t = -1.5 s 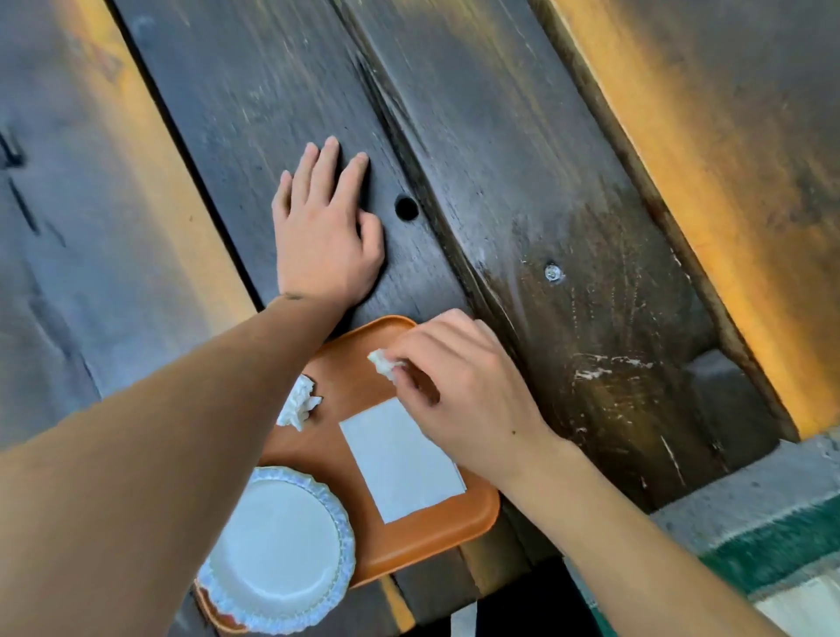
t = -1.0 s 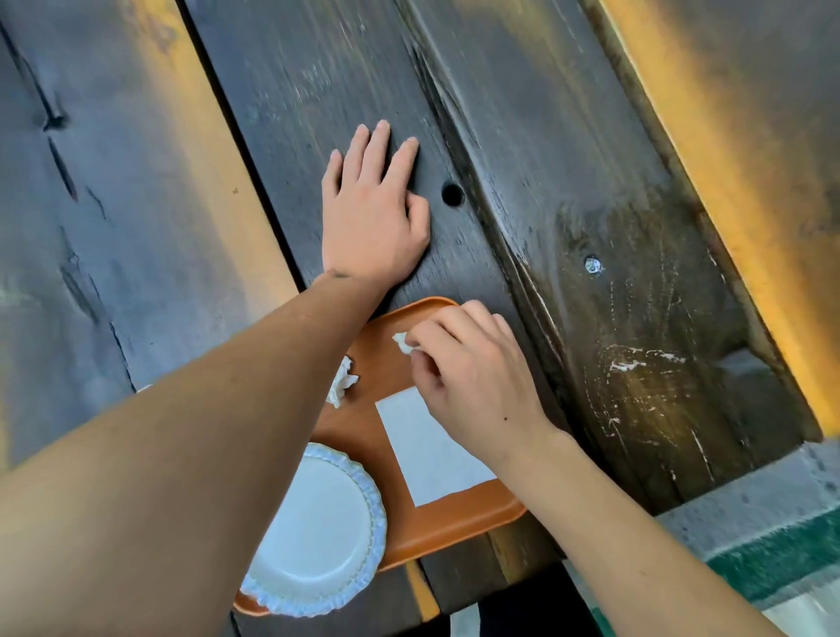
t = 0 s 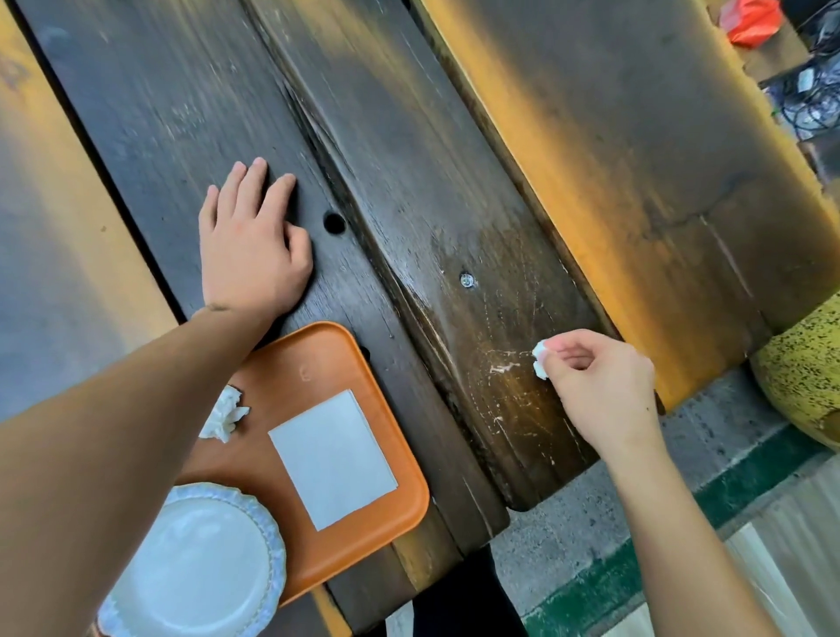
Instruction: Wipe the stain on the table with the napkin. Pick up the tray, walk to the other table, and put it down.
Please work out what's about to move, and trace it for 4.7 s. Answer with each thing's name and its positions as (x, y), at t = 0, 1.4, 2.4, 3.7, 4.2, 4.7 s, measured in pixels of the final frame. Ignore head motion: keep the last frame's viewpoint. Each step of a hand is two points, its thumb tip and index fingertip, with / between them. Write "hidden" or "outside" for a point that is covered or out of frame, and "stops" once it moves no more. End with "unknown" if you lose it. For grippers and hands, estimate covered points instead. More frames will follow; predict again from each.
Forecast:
orange plastic tray: (273, 475) (273, 475) (277, 487) outside outside hidden
black mug with white interior: hidden (56, 497) (81, 487) outside hidden hidden
blue-rimmed plate: (192, 570) (192, 570) (207, 581) outside outside hidden
flat white square napkin: (332, 458) (332, 458) (342, 463) outside hidden hidden
larger crumpled white tissue: (224, 414) (224, 414) (236, 406) outside hidden hidden
small wadded napkin: (541, 359) (284, 368) (306, 374) outside hidden hidden
left hand: (286, 226)/(278, 176) outside (80, 566)/(106, 574) outside unknown
right hand: (546, 349)/(542, 350) (287, 363)/(294, 329) (384, 407)/(407, 374) outside unknown

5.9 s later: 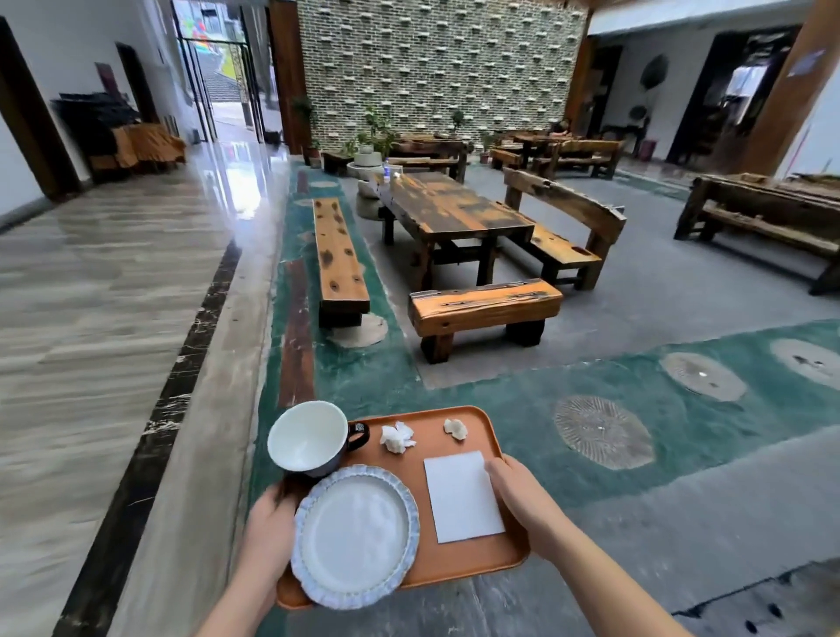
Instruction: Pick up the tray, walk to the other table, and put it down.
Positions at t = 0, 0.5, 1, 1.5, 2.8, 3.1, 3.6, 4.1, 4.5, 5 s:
orange plastic tray: (404, 506) (357, 346) (359, 289) (370, 250) (407, 194) (409, 190) (394, 180) (388, 173) (392, 166) (395, 162)
black mug with white interior: (310, 439) (311, 297) (322, 258) (339, 229) (390, 182) (391, 179) (378, 171) (372, 165) (380, 157) (391, 154)
blue-rimmed plate: (356, 536) (323, 355) (333, 296) (351, 255) (395, 196) (397, 192) (384, 182) (378, 176) (383, 167) (387, 163)
flat white square napkin: (463, 496) (394, 349) (384, 290) (389, 250) (420, 194) (420, 189) (405, 179) (397, 172) (401, 165) (401, 162)
larger crumpled white tissue: (396, 437) (364, 309) (361, 265) (370, 234) (409, 185) (410, 182) (395, 172) (388, 166) (394, 159) (401, 157)
small wadded napkin: (455, 428) (402, 310) (389, 265) (391, 233) (423, 184) (423, 181) (406, 171) (399, 165) (404, 159) (407, 157)
left hand: (309, 484)/(316, 490) (304, 318)/(308, 318) (316, 274)/(321, 272) (336, 239)/(338, 235) (387, 189)/(389, 189) (389, 185)/(391, 186) (376, 174)/(378, 177) (371, 169)/(372, 170) (378, 160)/(379, 160) (387, 157)/(388, 158)
right hand: (487, 463)/(475, 470) (418, 331)/(412, 341) (400, 276)/(397, 285) (400, 242)/(400, 250) (427, 189)/(426, 191) (426, 184)/(427, 188) (410, 174)/(413, 179) (402, 169)/(404, 173) (406, 162)/(407, 167) (407, 161)/(408, 164)

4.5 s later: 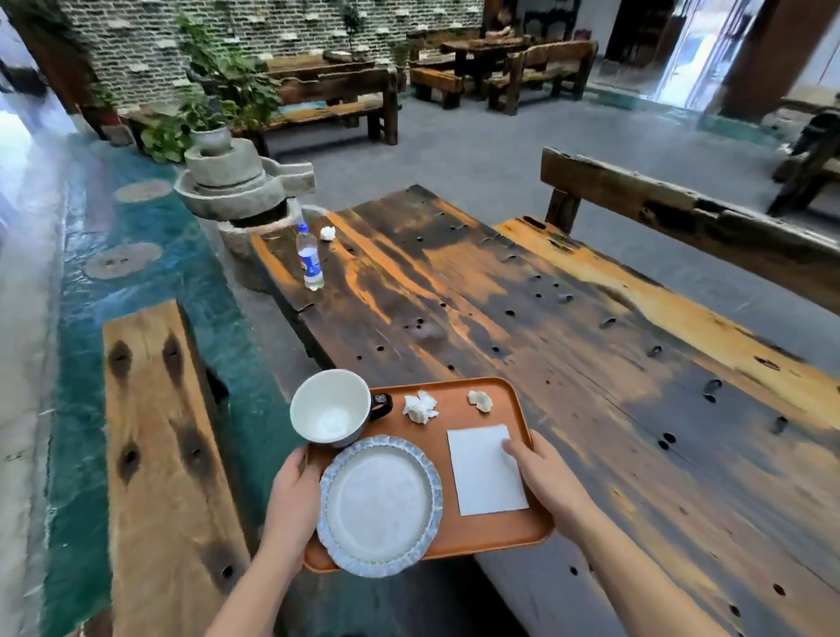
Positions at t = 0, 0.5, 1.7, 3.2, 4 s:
orange plastic tray: (428, 473) (392, 348) (467, 319) (469, 356) (468, 354)
black mug with white interior: (331, 407) (349, 287) (455, 261) (458, 313) (459, 313)
blue-rimmed plate: (379, 506) (352, 355) (434, 307) (443, 350) (443, 348)
flat white square napkin: (487, 469) (429, 359) (485, 338) (485, 376) (484, 373)
larger crumpled white tissue: (420, 407) (405, 307) (492, 292) (489, 343) (488, 340)
small wadded napkin: (480, 401) (446, 314) (521, 311) (513, 360) (510, 357)
left hand: (327, 440)/(334, 436) (337, 306)/(344, 310) (435, 274)/(441, 279) (440, 318)/(442, 324) (442, 317)/(437, 322)
right hand: (503, 430)/(504, 431) (454, 345)/(456, 347) (512, 327)/(518, 336) (506, 380)/(505, 393) (509, 377)/(508, 398)

